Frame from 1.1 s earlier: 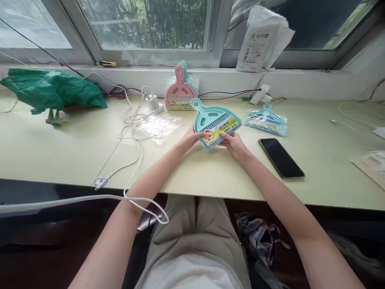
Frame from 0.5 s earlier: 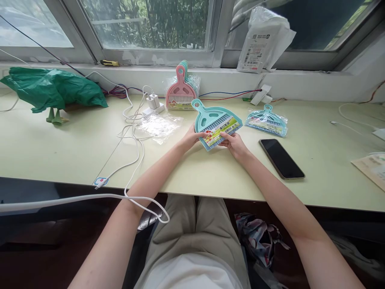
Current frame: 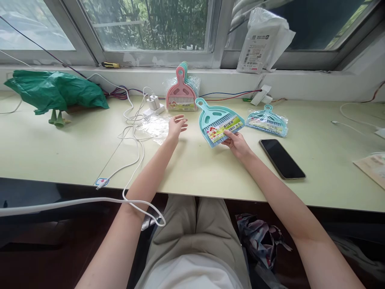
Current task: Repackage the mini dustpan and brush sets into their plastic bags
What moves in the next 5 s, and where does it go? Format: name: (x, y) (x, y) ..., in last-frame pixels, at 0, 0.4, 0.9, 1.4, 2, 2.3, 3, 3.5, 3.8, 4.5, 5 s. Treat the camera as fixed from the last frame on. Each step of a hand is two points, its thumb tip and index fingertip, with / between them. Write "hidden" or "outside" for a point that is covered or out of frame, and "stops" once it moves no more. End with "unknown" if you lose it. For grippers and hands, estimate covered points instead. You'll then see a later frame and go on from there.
teal mini dustpan and brush set: (218, 122) (218, 123) (217, 125) (214, 128) (211, 132) (213, 130) (218, 123) (218, 120) (218, 120) (219, 119) (221, 117)
clear plastic bag: (156, 128) (164, 124) (179, 117) (179, 116) (184, 111) (187, 109) (206, 100) (202, 96) (204, 98) (203, 97) (203, 95)
left hand: (185, 119)/(185, 115) (177, 130)/(183, 130) (182, 131)/(187, 132) (180, 134)/(185, 135) (186, 130)/(190, 118) (187, 129)/(195, 119) (202, 129)/(212, 124) (195, 115)/(181, 105) (201, 120)/(201, 112) (197, 119)/(198, 109) (199, 121)/(200, 109)
right hand: (223, 130)/(223, 130) (224, 131)/(223, 130) (223, 132)/(222, 132) (221, 134)/(219, 133) (216, 137)/(216, 137) (218, 135)/(217, 135) (221, 131)/(221, 131) (224, 130)/(222, 129) (223, 130)/(222, 129) (225, 129)/(224, 129) (227, 128)/(225, 126)

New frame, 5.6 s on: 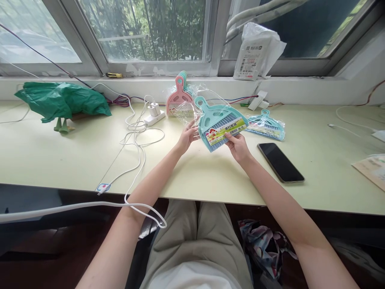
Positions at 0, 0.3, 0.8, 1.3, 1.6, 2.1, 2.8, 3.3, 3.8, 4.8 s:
clear plastic bag: (203, 104) (207, 105) (209, 106) (214, 104) (215, 104) (209, 107) (208, 107) (207, 109) (206, 110) (200, 108)
left hand: (200, 128)/(200, 116) (203, 130)/(201, 118) (209, 134)/(209, 123) (215, 136)/(199, 119) (207, 129)/(196, 112) (207, 136)/(213, 132) (208, 137)/(213, 135) (209, 139)/(213, 132) (205, 137)/(209, 125) (184, 119)/(181, 118)

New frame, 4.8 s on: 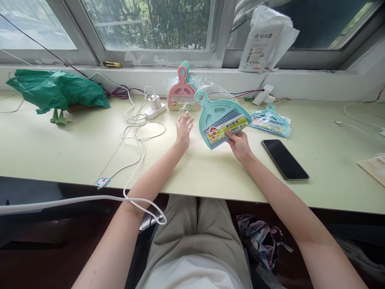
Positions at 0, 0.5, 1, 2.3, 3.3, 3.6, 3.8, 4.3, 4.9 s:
clear plastic bag: (203, 101) (204, 100) (212, 101) (216, 101) (222, 102) (222, 101) (222, 102) (217, 97) (218, 98)
left hand: (186, 113)/(183, 111) (195, 114)/(200, 112) (211, 125)/(216, 126) (216, 132)/(217, 129) (217, 135)/(217, 131) (218, 135)/(218, 131) (218, 135)/(218, 131) (214, 128)/(214, 126) (215, 131)/(216, 128)
right hand: (226, 130)/(227, 127) (223, 133)/(223, 129) (227, 129)/(229, 127) (226, 130)/(228, 126) (243, 120)/(238, 124) (244, 120)/(238, 123) (244, 119)/(237, 122) (234, 125)/(236, 120) (230, 129)/(236, 120)

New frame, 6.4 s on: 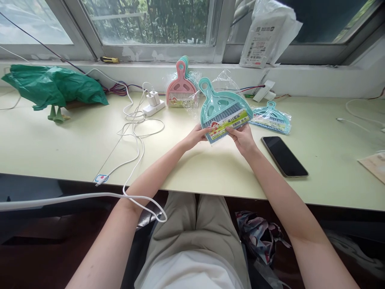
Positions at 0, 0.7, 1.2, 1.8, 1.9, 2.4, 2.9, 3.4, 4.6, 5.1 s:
teal mini dustpan and brush set: (223, 112) (224, 111) (226, 108) (214, 118) (214, 119) (224, 112) (225, 109) (223, 110) stops
clear plastic bag: (218, 96) (220, 97) (226, 108) (215, 117) (216, 118) (225, 113) stops
left hand: (215, 128)/(215, 125) (216, 128)/(217, 125) (223, 134)/(226, 128) (188, 104)/(210, 108) (187, 105)/(212, 112) (202, 112)/(218, 117) (218, 127)/(218, 122) stops
right hand: (226, 128)/(233, 118) (226, 128)/(233, 119) (228, 126)/(234, 119) (220, 133)/(224, 125) (219, 133)/(223, 126) (226, 128)/(232, 120) (227, 127)/(234, 117) (227, 127)/(231, 120) stops

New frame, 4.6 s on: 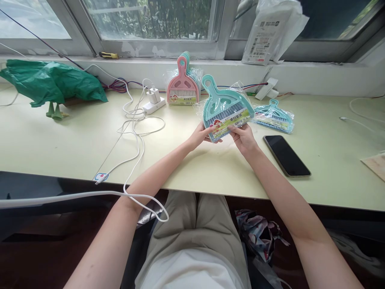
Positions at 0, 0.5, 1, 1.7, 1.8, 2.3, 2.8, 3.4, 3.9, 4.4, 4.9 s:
teal mini dustpan and brush set: (225, 110) (225, 110) (224, 110) (214, 110) (209, 108) (202, 111) (207, 115) (213, 117) (215, 118) (219, 120) (227, 116)
clear plastic bag: (226, 112) (226, 112) (225, 113) (212, 117) (208, 114) (203, 114) (208, 118) (214, 121) (216, 122) (219, 123) (226, 118)
left hand: (218, 128)/(219, 122) (217, 128)/(218, 122) (217, 128)/(217, 122) (204, 123)/(205, 117) (198, 121)/(200, 117) (189, 119)/(192, 117) (194, 125)/(199, 125) (201, 133)/(206, 130) (201, 133)/(206, 130) (206, 130)/(204, 120) (212, 139)/(215, 126)
right hand: (228, 126)/(233, 117) (228, 126)/(233, 118) (228, 126)/(232, 118) (230, 124)/(226, 125) (231, 126)/(226, 126) (228, 128)/(226, 113) (225, 126)/(220, 126) (230, 123)/(230, 124) (230, 124)/(238, 117) (232, 127)/(233, 124) (239, 127)/(239, 122)

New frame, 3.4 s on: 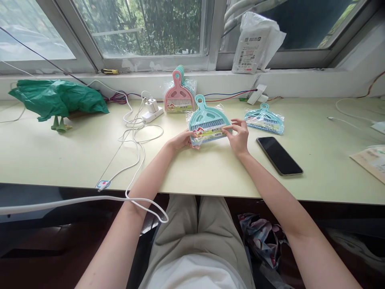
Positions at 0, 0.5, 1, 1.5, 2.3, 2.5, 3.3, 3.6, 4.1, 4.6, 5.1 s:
teal mini dustpan and brush set: (208, 123) (210, 124) (214, 125) (221, 121) (217, 118) (214, 120) stops
clear plastic bag: (209, 126) (211, 127) (214, 128) (220, 123) (217, 121) (214, 123) stops
left hand: (197, 138)/(202, 135) (198, 138)/(202, 135) (202, 136)/(200, 126) (208, 143)/(210, 131) (198, 125)/(190, 111) (197, 124)/(188, 114) (203, 130)/(201, 125) (203, 131)/(200, 124) (203, 130)/(200, 124) (208, 134)/(201, 125) (205, 132)/(200, 125)
right hand: (224, 128)/(224, 129) (224, 129)/(232, 122) (227, 131)/(228, 128) (233, 130)/(233, 126) (229, 128)/(231, 126) (227, 128)/(229, 126) (227, 128)/(229, 125) (228, 127)/(228, 125) (220, 132)/(228, 126) stops

